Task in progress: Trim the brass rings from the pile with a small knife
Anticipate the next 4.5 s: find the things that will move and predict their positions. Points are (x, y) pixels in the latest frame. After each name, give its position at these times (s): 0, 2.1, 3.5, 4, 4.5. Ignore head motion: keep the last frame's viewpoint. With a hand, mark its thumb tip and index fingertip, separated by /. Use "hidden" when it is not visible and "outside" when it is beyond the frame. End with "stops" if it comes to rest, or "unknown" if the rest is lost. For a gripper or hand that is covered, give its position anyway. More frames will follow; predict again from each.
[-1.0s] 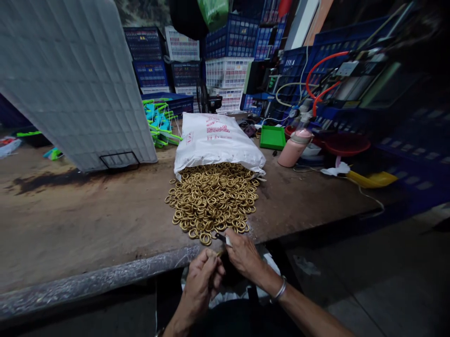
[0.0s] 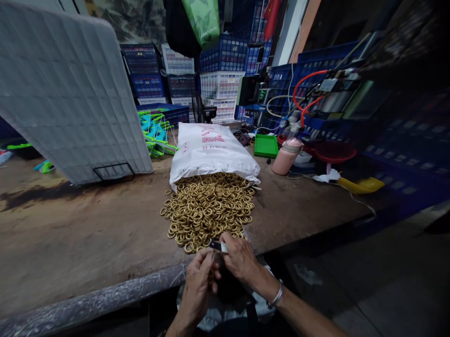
small knife with white-wrapped handle: (221, 246) (230, 244) (233, 239) (232, 237) (229, 246)
handful of brass rings: (214, 262) (225, 267) (215, 245) (218, 252) (215, 253)
left hand: (213, 253)/(216, 256) (223, 264)/(225, 274) (215, 239)/(215, 238) (217, 249)/(220, 251) (218, 250)/(220, 265)
right hand: (229, 253)/(222, 246) (235, 251)/(229, 248) (223, 241)/(222, 242) (221, 248)/(223, 249) (217, 245)/(221, 255)

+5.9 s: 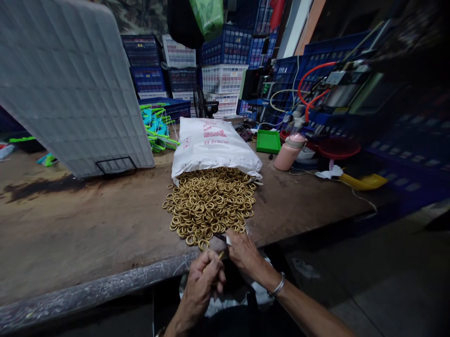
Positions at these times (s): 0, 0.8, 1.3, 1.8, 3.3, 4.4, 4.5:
small knife with white-wrapped handle: (226, 239) (225, 229) (231, 239) (229, 242) (206, 235) (228, 224) (229, 224)
handful of brass rings: hidden hidden (220, 243) (216, 245) (206, 268) (215, 238) (216, 239)
left hand: (218, 255)/(219, 267) (233, 279)/(231, 287) (216, 248)/(214, 245) (218, 247)/(219, 255) (203, 262)/(206, 265) (214, 240)/(213, 235) (217, 241)/(217, 239)
right hand: (232, 246)/(226, 242) (226, 231)/(222, 229) (223, 239)/(223, 240) (218, 239)/(222, 248) (215, 239)/(209, 231) (218, 234)/(217, 232) (217, 232)/(217, 234)

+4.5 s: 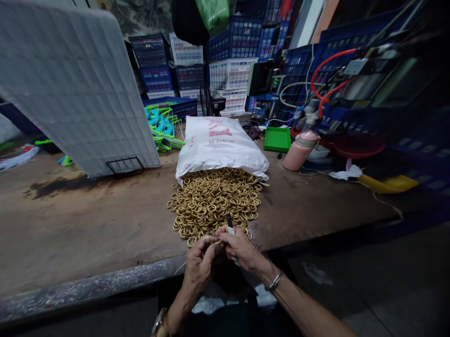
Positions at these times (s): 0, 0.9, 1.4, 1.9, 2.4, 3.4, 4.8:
small knife with white-wrapped handle: (231, 227) (226, 244) (219, 249) (243, 231) (237, 229) hidden (230, 244)
handful of brass rings: (217, 242) (214, 242) (213, 252) (211, 272) (216, 269) (224, 242) (221, 257)
left hand: (217, 244)/(218, 242) (212, 243)/(212, 249) (213, 250)/(212, 259) (216, 251)/(221, 254) (219, 249)/(220, 255) (225, 237)/(225, 241) (222, 255)/(221, 266)
right hand: (218, 235)/(219, 237) (223, 244)/(221, 249) (230, 253)/(221, 248) (245, 233)/(243, 228) (243, 234)/(238, 220) unknown

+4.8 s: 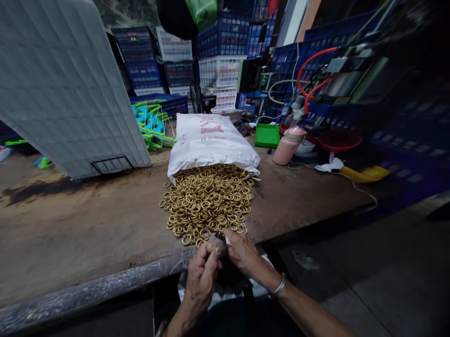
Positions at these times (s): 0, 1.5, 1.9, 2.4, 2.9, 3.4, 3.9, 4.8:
small knife with white-wrapped handle: (225, 239) (226, 231) (225, 233) (225, 234) (222, 237) (224, 237) (215, 246) (216, 239)
handful of brass rings: (217, 252) (216, 238) (213, 240) (212, 242) (210, 245) (212, 244) (206, 252) (196, 270)
left hand: (217, 249)/(217, 260) (214, 229)/(214, 231) (211, 234)/(211, 240) (209, 238)/(210, 239) (208, 241)/(211, 249) (209, 242)/(209, 245) (209, 243)/(209, 247) (197, 251)/(201, 254)
right hand: (232, 248)/(225, 245) (221, 233)/(217, 231) (216, 230)/(216, 236) (213, 233)/(216, 241) (211, 238)/(214, 243) (218, 237)/(217, 242) (222, 248)/(216, 243) (223, 245)/(216, 236)

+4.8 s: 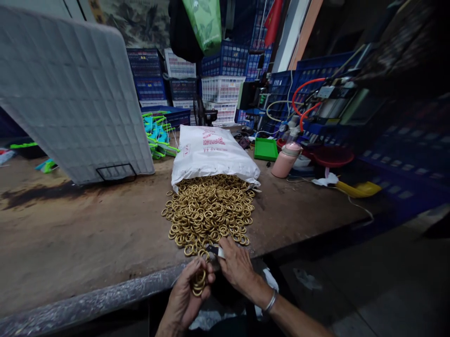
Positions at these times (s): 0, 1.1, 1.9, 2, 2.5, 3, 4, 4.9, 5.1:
small knife with white-wrapped handle: (218, 251) (227, 247) (219, 258) (220, 259) (228, 232) (225, 230) (226, 241) (224, 249) (216, 253)
handful of brass rings: (199, 282) (213, 257) (210, 258) (211, 258) (204, 279) (202, 276) (211, 252) (212, 249) (208, 255)
left hand: (201, 262)/(204, 265) (215, 261)/(217, 263) (214, 254)/(212, 263) (215, 256)/(213, 267) (206, 255)/(213, 265) (205, 252)/(207, 258) (213, 247)/(211, 250) (210, 248)/(212, 254) (212, 248)/(211, 255)
right hand: (225, 257)/(218, 248) (216, 249)/(219, 259) (224, 265)/(215, 263) (227, 265)/(216, 260) (232, 236)/(225, 231) (228, 234)/(223, 232) (214, 241)/(219, 251) (219, 249)/(217, 255) (224, 260)/(216, 258)

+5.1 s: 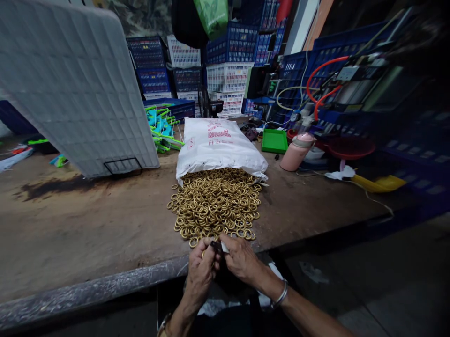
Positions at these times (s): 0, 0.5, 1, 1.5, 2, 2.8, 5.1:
small knife with white-wrapped handle: (221, 246) (256, 230) (248, 227) (242, 223) (236, 225) (239, 225) (256, 228)
handful of brass rings: (212, 248) (216, 270) (218, 271) (216, 244) (223, 238) (225, 237) hidden
left hand: (216, 242)/(216, 248) (219, 251)/(223, 259) (220, 250)/(226, 257) (226, 236)/(224, 229) (222, 236)/(225, 240) (223, 233)/(225, 243) unknown
right hand: (229, 253)/(221, 251) (258, 236)/(252, 234) (250, 232)/(248, 230) (235, 229)/(237, 232) (226, 234)/(229, 236) (228, 224)/(231, 236) (255, 230)/(252, 228)

